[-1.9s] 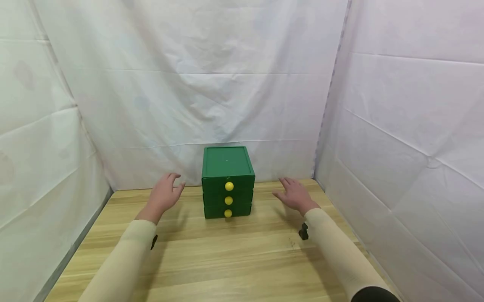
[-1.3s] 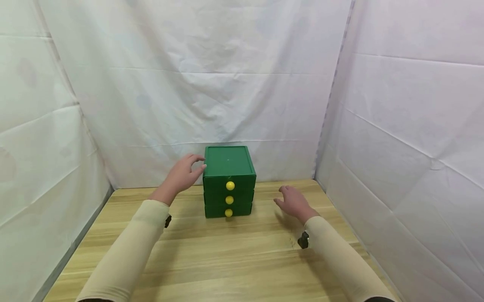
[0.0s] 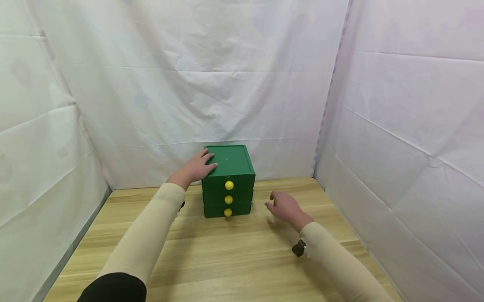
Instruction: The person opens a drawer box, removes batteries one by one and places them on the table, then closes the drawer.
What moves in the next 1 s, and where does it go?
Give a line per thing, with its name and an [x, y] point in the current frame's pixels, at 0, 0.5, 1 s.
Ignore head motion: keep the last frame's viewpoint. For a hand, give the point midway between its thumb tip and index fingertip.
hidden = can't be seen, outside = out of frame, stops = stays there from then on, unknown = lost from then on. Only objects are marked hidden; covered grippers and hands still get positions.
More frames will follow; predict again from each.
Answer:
right hand: [269, 204] [248, 201] [233, 196]

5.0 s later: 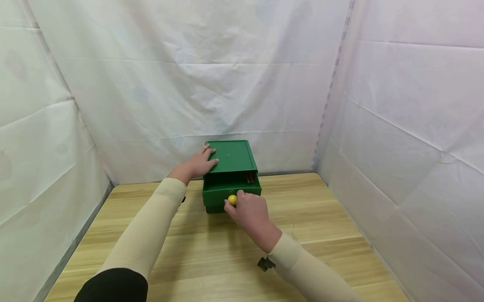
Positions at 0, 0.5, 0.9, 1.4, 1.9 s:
right hand: [232, 206] [232, 207] [231, 207] [231, 210] [238, 183]

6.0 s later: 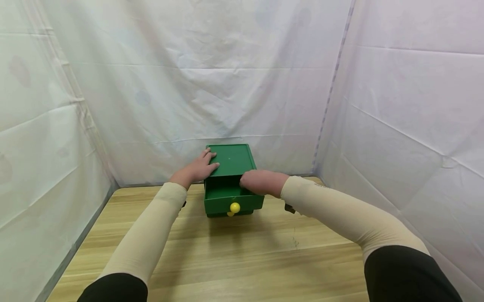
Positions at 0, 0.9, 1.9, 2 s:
right hand: [249, 192] [247, 195] [249, 176] [251, 173]

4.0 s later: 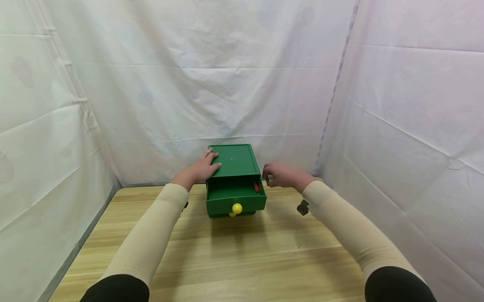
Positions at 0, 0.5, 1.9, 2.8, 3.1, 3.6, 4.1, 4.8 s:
small gold and dark battery: [267, 180] [266, 188] [267, 196] hidden hidden hidden hidden [268, 200]
right hand: [266, 183] [264, 192] [265, 200] [261, 200] [261, 200] [261, 201] [262, 202] [261, 189]

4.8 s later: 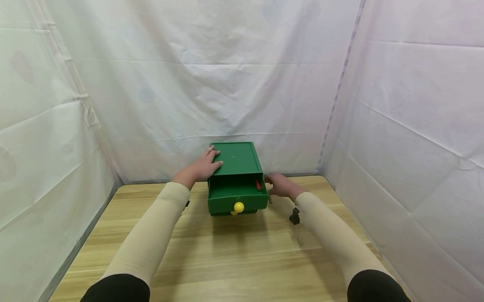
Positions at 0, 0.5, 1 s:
right hand: [263, 188] [266, 180] [264, 168]

